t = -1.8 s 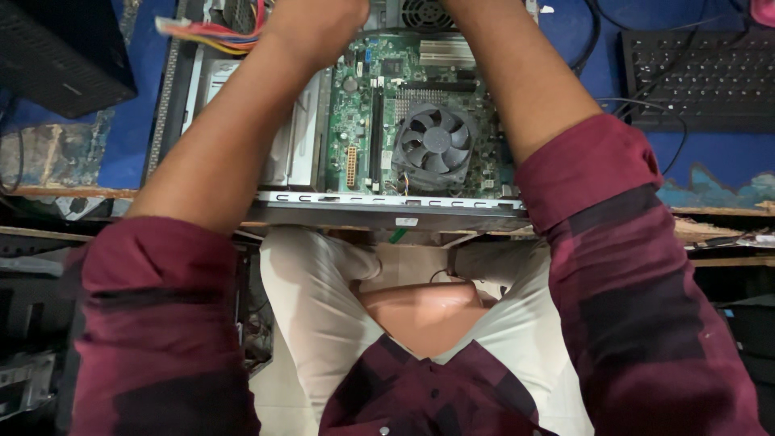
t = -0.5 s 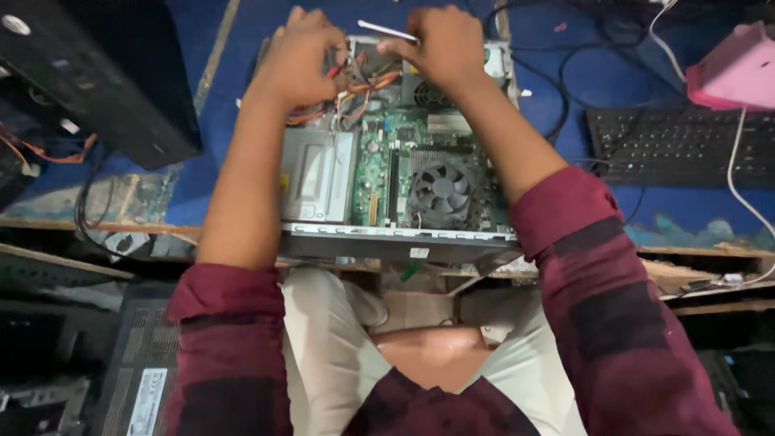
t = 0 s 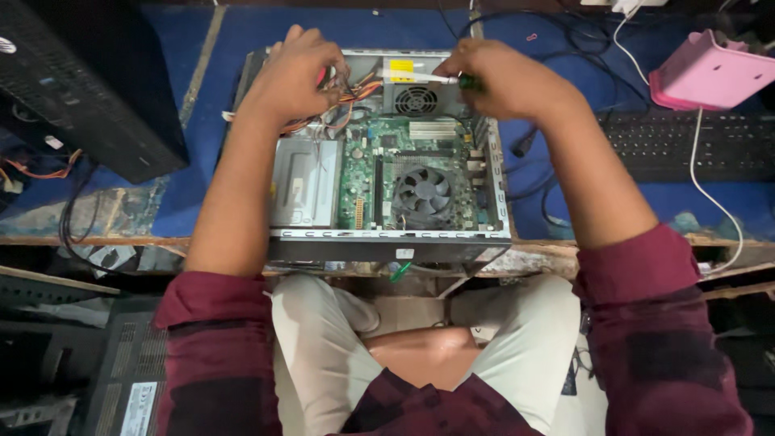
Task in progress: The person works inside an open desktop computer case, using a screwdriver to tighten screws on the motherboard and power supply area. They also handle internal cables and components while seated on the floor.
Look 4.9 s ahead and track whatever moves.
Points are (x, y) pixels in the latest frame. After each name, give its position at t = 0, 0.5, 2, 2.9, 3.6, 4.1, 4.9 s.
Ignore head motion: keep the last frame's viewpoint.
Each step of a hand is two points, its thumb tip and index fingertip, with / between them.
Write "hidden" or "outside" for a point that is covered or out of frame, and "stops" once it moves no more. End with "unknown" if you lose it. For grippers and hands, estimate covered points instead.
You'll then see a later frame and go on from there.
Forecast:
green-handled screwdriver: (458, 81) (445, 94) (447, 108) (509, 84) (496, 85) (506, 132) (501, 173)
bundle of multicolored power wires: (329, 104) (351, 96) (300, 112) stops
left hand: (332, 97)/(334, 73) (356, 107)/(363, 90) (382, 133)/(381, 119) (386, 139)/(385, 126) (389, 138)/(388, 127) (400, 144)/(396, 128) (401, 143)/(399, 128)
right hand: (461, 97)/(432, 72) (445, 109)/(455, 90) (452, 102)/(468, 73) (507, 69)/(538, 23) (486, 83)/(507, 44) (507, 141)/(537, 103) (491, 184)/(513, 153)

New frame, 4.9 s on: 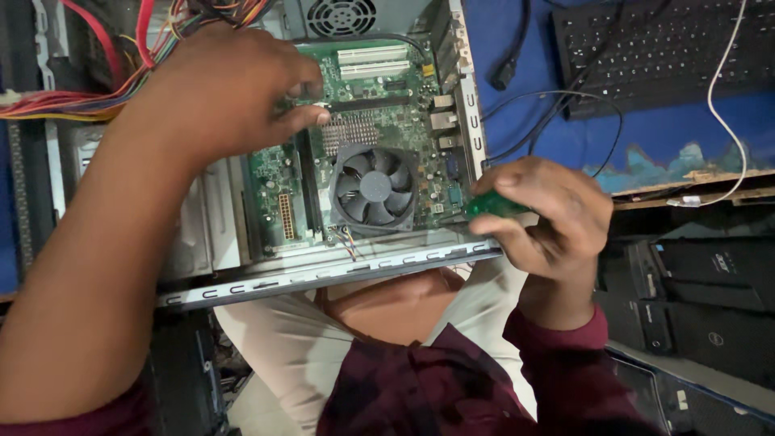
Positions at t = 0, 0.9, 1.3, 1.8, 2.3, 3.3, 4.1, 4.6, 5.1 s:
green-handled screwdriver: (480, 207) (505, 251) (477, 280) (505, 260) (504, 278) (507, 296) (500, 285) (493, 302) (495, 302)
left hand: (313, 123)/(304, 91) (311, 122)/(294, 95) (310, 119)/(292, 96) (339, 135)/(320, 109) (428, 238)/(433, 213) (421, 210)/(422, 190) (425, 214)/(432, 189) (429, 207)/(428, 193) (419, 206)/(429, 200)
right hand: (464, 221)/(500, 178) (583, 254)/(535, 247) (511, 283)/(477, 239) (535, 231)/(522, 205) (527, 250)/(517, 215) (533, 291)/(505, 245) (525, 267)/(513, 229) (551, 296)/(506, 250) (490, 278)/(521, 242)

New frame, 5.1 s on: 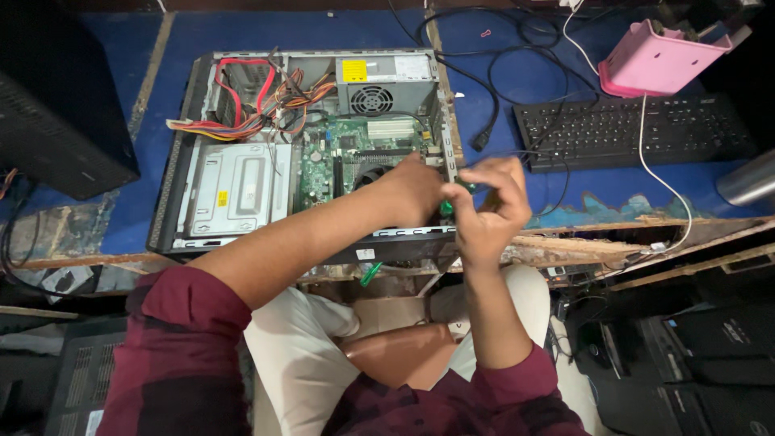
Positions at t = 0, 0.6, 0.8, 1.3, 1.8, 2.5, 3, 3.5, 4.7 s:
green-handled screwdriver: (448, 206) (447, 203) (447, 208) (448, 207) (461, 208) (458, 211) (460, 212) (462, 212) (638, 254)
left hand: (420, 214)/(428, 212) (423, 214)/(430, 195) (425, 214)/(434, 209) (430, 215)/(428, 208) (434, 217)/(441, 207) (432, 212)/(433, 209) (432, 211)/(434, 206) (432, 210)/(430, 207) (461, 182)/(457, 171)
right hand: (440, 182)/(459, 169) (464, 183)/(460, 179) (452, 185)/(460, 176) (454, 183)/(468, 175) (475, 183)/(489, 179) (477, 190)/(490, 185) (479, 191)/(492, 185) (481, 192)/(490, 187) (721, 255)/(726, 248)

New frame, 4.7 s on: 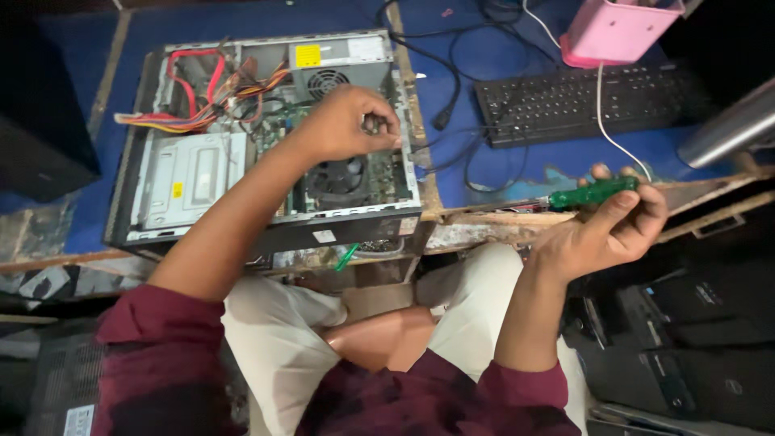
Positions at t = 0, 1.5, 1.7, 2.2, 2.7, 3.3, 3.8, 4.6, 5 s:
green-handled screwdriver: (562, 200) (372, 36) (356, 40) (358, 39) (356, 37) (367, 36) (357, 0) (365, 13) (368, 10)
black sleeved internal cable: (343, 85) (343, 85) (343, 85) (343, 85) (343, 85) (343, 85) (343, 85) (337, 121) (336, 123)
left hand: (398, 146)/(394, 136) (311, 105)/(311, 87) (322, 110)/(322, 94) (325, 111)/(322, 99) (324, 106)/(320, 96) (313, 94)/(313, 83) (311, 104)/(319, 62) (302, 118)/(317, 109) (301, 117)/(317, 111)
right hand: (631, 192)/(638, 186) outside (359, 2)/outside (360, 10)/outside (365, 9)/outside (362, 29)/(373, 0) outside (355, 8)/outside (354, 10)/outside

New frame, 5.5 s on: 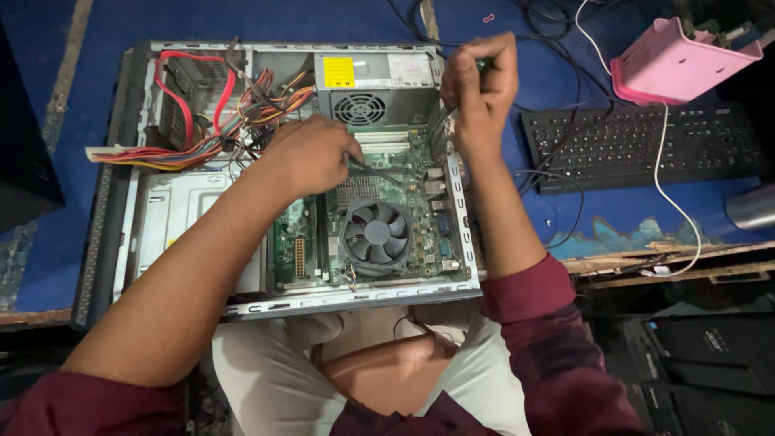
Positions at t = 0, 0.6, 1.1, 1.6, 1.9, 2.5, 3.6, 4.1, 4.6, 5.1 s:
green-handled screwdriver: (465, 87) (456, 85) (460, 86) (438, 101) (447, 102) stops
left hand: (340, 163)/(357, 161) (352, 171)/(360, 168) (402, 152)/(407, 143) (425, 130)/(428, 116) (434, 122)/(437, 113) (436, 124)/(436, 118) stops
right hand: (464, 56)/(472, 59) (439, 70)/(457, 56) (429, 78)/(463, 48) (442, 74)/(455, 48) (458, 63)/(460, 48) (461, 66)/(456, 55) (470, 62)/(464, 55) (459, 65)/(457, 50) (454, 65)/(450, 53) (454, 66)/(449, 52)

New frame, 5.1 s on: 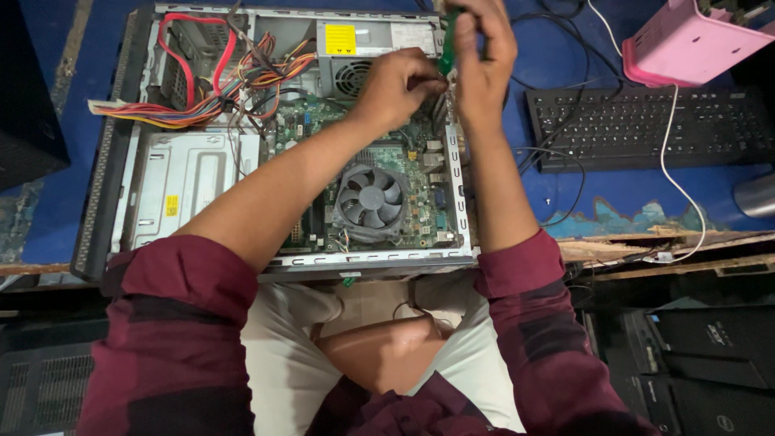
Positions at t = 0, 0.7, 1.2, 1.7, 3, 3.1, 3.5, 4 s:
green-handled screwdriver: (447, 61) (441, 61) (544, 65) (688, 255) (466, 103) (407, 44) (318, 19) (311, 35)
left hand: (443, 88)/(439, 80) (413, 118)/(424, 101) (421, 114)/(418, 104) (494, 147)/(497, 138) (260, 76)/(261, 59) (247, 52)/(247, 42) (267, 83)/(266, 68) (272, 86)/(269, 73)
right hand: (455, 19)/(451, 6) (445, 21)/(447, 5) (639, 47)/(657, 10) (764, 290)/outside (503, 85)/(548, 38) (417, 26)/outside outside (302, 11)/outside

